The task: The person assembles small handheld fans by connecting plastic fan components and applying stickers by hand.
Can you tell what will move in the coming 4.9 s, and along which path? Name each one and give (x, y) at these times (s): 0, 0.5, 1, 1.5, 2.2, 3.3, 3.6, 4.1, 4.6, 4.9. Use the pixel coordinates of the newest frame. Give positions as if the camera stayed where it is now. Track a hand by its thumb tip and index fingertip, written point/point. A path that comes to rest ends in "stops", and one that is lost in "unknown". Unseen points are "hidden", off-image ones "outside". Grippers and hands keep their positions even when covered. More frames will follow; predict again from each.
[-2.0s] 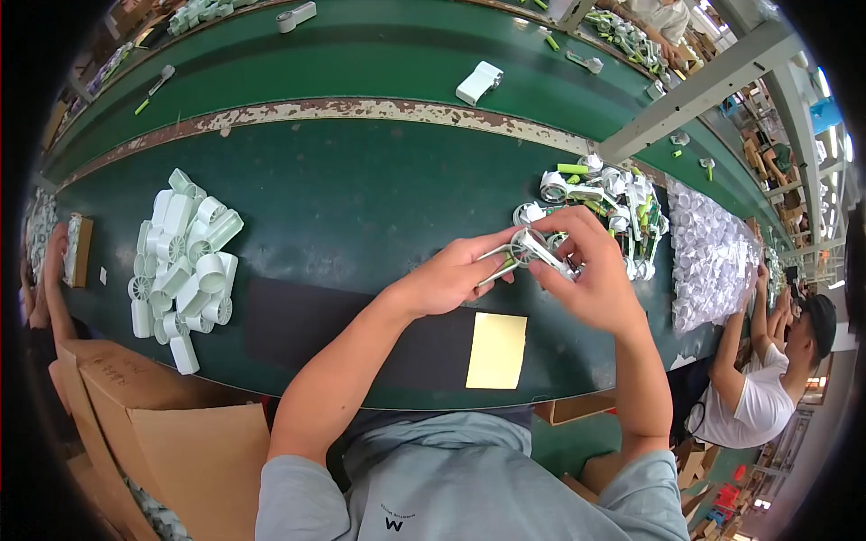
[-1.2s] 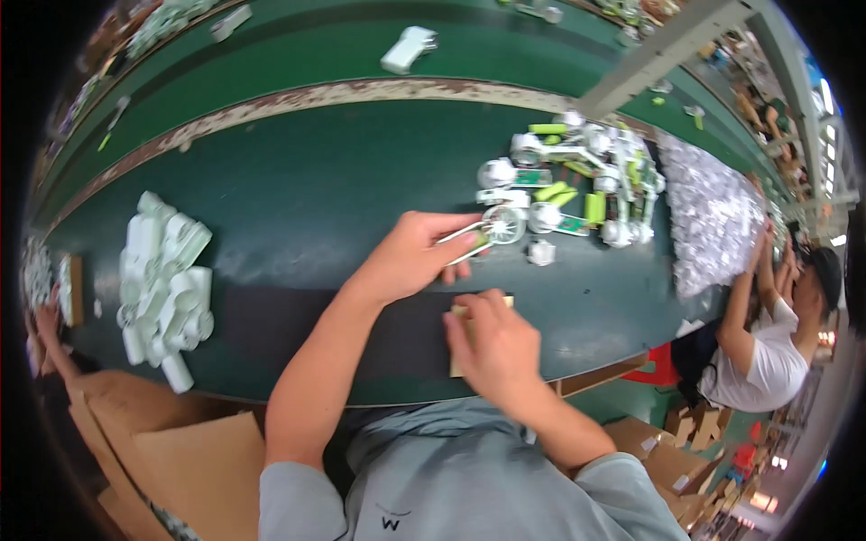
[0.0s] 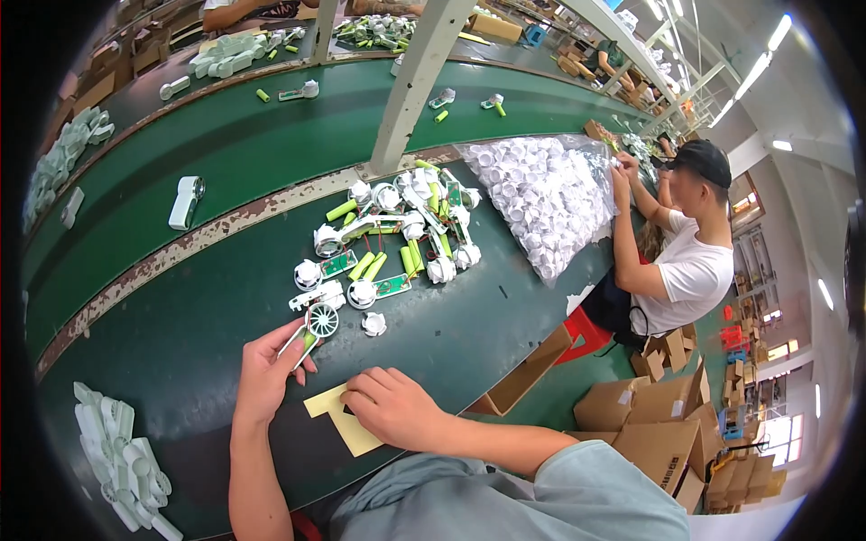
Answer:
mint plastic fan housing: (313, 331) (316, 332) (326, 333) (317, 347) (318, 347) (349, 372) (347, 349) (343, 352) (327, 348) (321, 355)
fan front assembly with green battery: (318, 298) (320, 298) (326, 300) (326, 302) (328, 301) (343, 343) (336, 334) (331, 335) (322, 335) (318, 343)
small black foam sticker: hidden hidden (351, 408) (306, 354) (307, 355) hidden hidden hidden hidden hidden
left hand: (306, 340)/(311, 319) (306, 346)/(313, 318) (314, 348)/(318, 322) (310, 350)/(325, 321) (314, 352)/(328, 327) (326, 374)/(333, 341) (326, 353)/(336, 334) (347, 362)/(348, 353) (332, 351)/(333, 336) (333, 359)/(327, 333)
right hand: (360, 410)/(351, 402) (373, 418)/(352, 396) (383, 412)/(358, 405) (332, 348)/(311, 342) (327, 351)/(314, 347) (365, 307)/(349, 307) (345, 331)/(347, 312) (346, 325)/(343, 308) (342, 330)/(332, 301) (330, 309)/(335, 318)

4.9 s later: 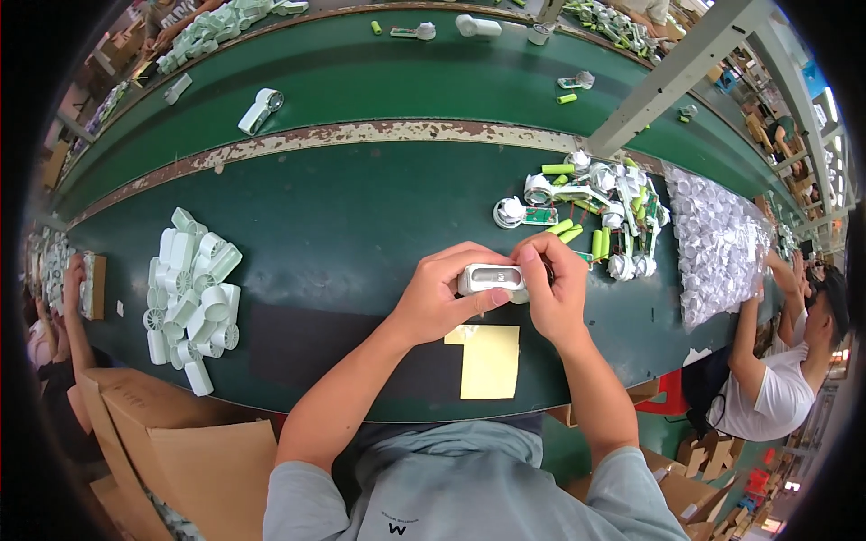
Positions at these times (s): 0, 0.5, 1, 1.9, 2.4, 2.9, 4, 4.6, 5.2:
mint plastic fan housing: (494, 288) (494, 293) (510, 293) (516, 293) (510, 285) (509, 280) (473, 318) (469, 281) (482, 285)
fan front assembly with green battery: (497, 276) (500, 282) (517, 309) (516, 314) (515, 295) (516, 288) (487, 312) (481, 279) (490, 284)
left hand: (507, 298)/(510, 270) (516, 302)/(506, 273) (521, 314)/(518, 278) (508, 317)/(513, 276) (504, 299)/(506, 279) (501, 296)/(509, 271) (405, 194)/(452, 217) (468, 283)/(473, 279) (475, 288)/(488, 278)
right hand: (525, 250)/(522, 260) (534, 253)/(522, 269) (546, 258)/(524, 260) (573, 278)/(534, 265) (569, 286)/(536, 251) (568, 265)/(534, 246) (501, 281)/(479, 290) (504, 261)/(499, 256) (517, 280)/(504, 257)

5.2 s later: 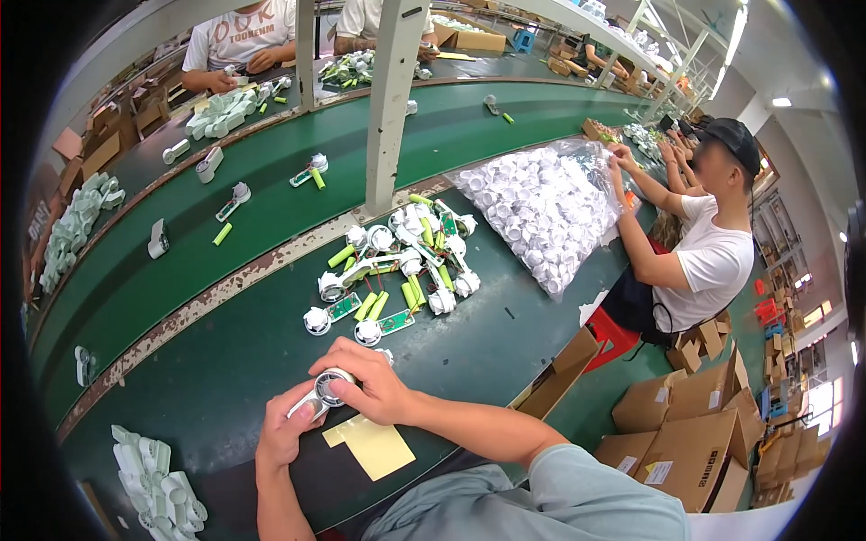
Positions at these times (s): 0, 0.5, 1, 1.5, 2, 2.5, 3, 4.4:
mint plastic fan housing: (318, 398) (320, 401) (252, 435) (289, 402) (292, 382) (293, 385) (294, 387) (218, 368)
fan front assembly with green battery: (323, 394) (327, 385) (272, 402) (300, 386) (310, 376) (312, 379) (317, 381) (241, 343)
left hand: (311, 404)/(330, 385) (298, 375)/(343, 393) (201, 367)/(229, 351) (284, 382)/(334, 411) (325, 402)/(327, 364) (325, 408)/(325, 362) (335, 412)/(328, 363) (281, 375)/(272, 339)
right hand: (334, 382)/(320, 368) (334, 403)/(323, 354) (290, 409)/(256, 386) (309, 393)/(288, 343) (322, 371)/(297, 333) (321, 369)/(296, 337) (325, 375)/(297, 336) (217, 351)/(201, 327)

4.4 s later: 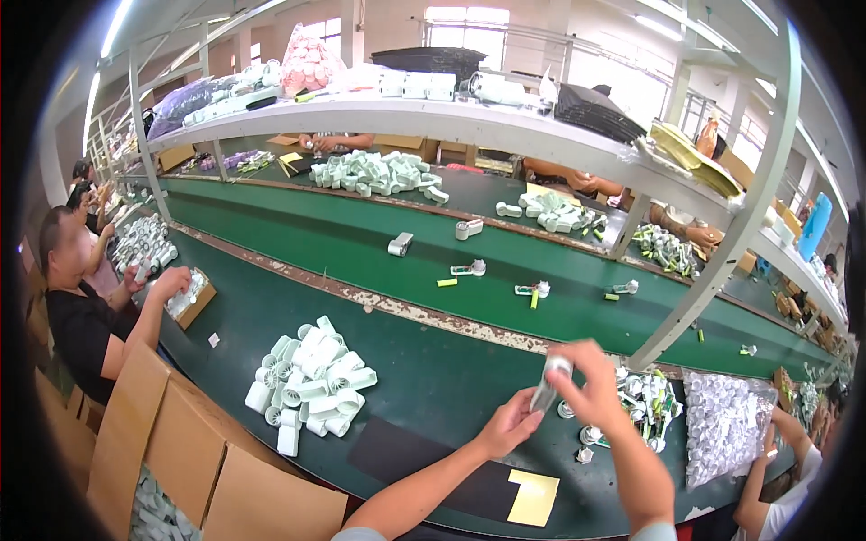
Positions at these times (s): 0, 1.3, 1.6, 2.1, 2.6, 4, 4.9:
mint plastic fan housing: (552, 383) (567, 260) stops
mint plastic fan housing: hidden hidden hidden hidden (393, 368) (528, 435) (525, 418)
fan front assembly with green battery: (532, 291) (532, 291) (507, 283) (496, 288) (561, 334) (556, 436) (553, 419)
left hand: (541, 415)/(547, 392) (524, 358)/(512, 366) (457, 339)/(445, 322) (362, 383)/(366, 369) (412, 370)/(414, 351) (533, 401)/(544, 406) (527, 411)/(533, 390)
right hand: (554, 374)/(556, 355) (512, 305)/(514, 280) (510, 307)/(509, 289) (497, 315)/(490, 301) (581, 303)/(569, 300) (557, 416)/(557, 400) (549, 426)/(550, 404)

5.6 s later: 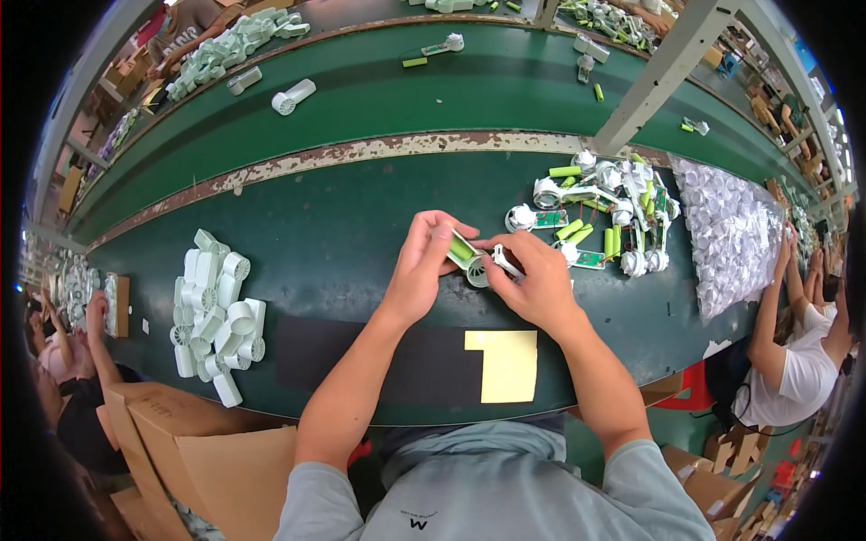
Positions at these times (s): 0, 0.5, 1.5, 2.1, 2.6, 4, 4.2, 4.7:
mint plastic fan housing: (468, 260) (463, 267) (482, 244) (504, 256) (502, 257) (492, 288) stops
fan front assembly with green battery: (505, 261) (504, 283) (471, 212) (479, 221) (479, 221) (490, 242) stops
yellow sticker backing sheet: (506, 365) (506, 365) (497, 360) (501, 375) (497, 385) (506, 381) stops
small black foam sticker: hidden hidden hidden hidden (479, 376) (489, 289) stops
left hand: (453, 230)/(453, 218) (461, 252)/(462, 251) (475, 252)/(485, 243) (498, 267)/(505, 250) (495, 266)/(501, 249) (480, 290)/(493, 292) (479, 288)/(490, 293) (485, 283)/(492, 293)
right hand: (490, 261)/(494, 245) (496, 281)/(485, 270) (480, 369)/(479, 341) (493, 376)/(494, 367) (486, 385)/(487, 371) (508, 294)/(506, 280) (501, 291)/(499, 281) (505, 290)/(497, 278)

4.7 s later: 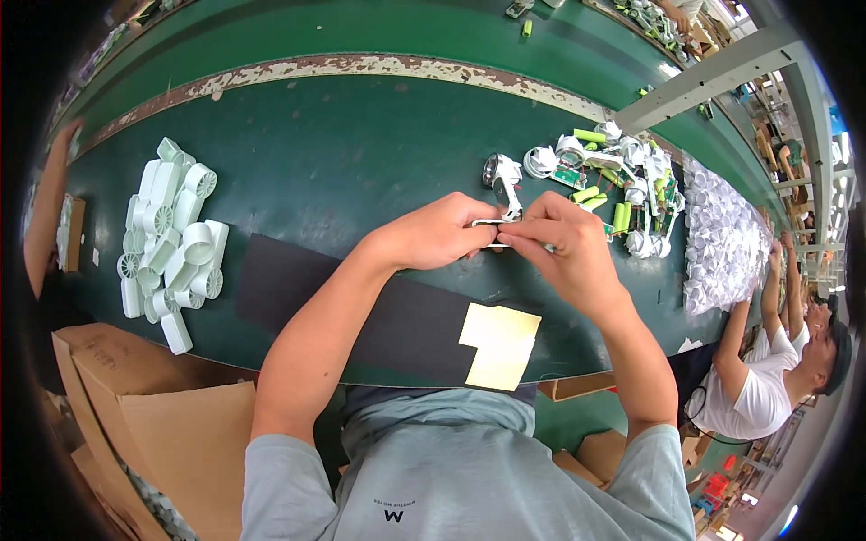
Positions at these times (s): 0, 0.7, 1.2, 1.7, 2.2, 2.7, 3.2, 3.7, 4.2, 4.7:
mint plastic fan housing: (498, 234) (521, 259) (514, 223) (514, 243) (513, 229) (512, 227) (508, 231) (501, 225) stops
fan front assembly with green battery: (505, 184) (525, 219) (533, 202) (525, 212) (514, 200) (516, 203) (510, 212) stops
left hand: (495, 232)/(498, 245) (510, 258)/(540, 240) (507, 228)/(521, 220) (528, 260)/(504, 241) (525, 224)/(504, 192) (518, 223)/(513, 195) (524, 229)/(505, 207) (504, 219)/(507, 202) (502, 235)/(495, 208) (507, 243)/(502, 210)
right hand: (517, 243)/(512, 228) (538, 203)/(494, 198) (554, 216)/(557, 185) (541, 224)/(545, 196) (536, 201)/(537, 191) (536, 200)/(536, 186) (523, 224)/(530, 196) (526, 211)/(533, 192) (525, 221)/(540, 200) (521, 218)/(534, 203)

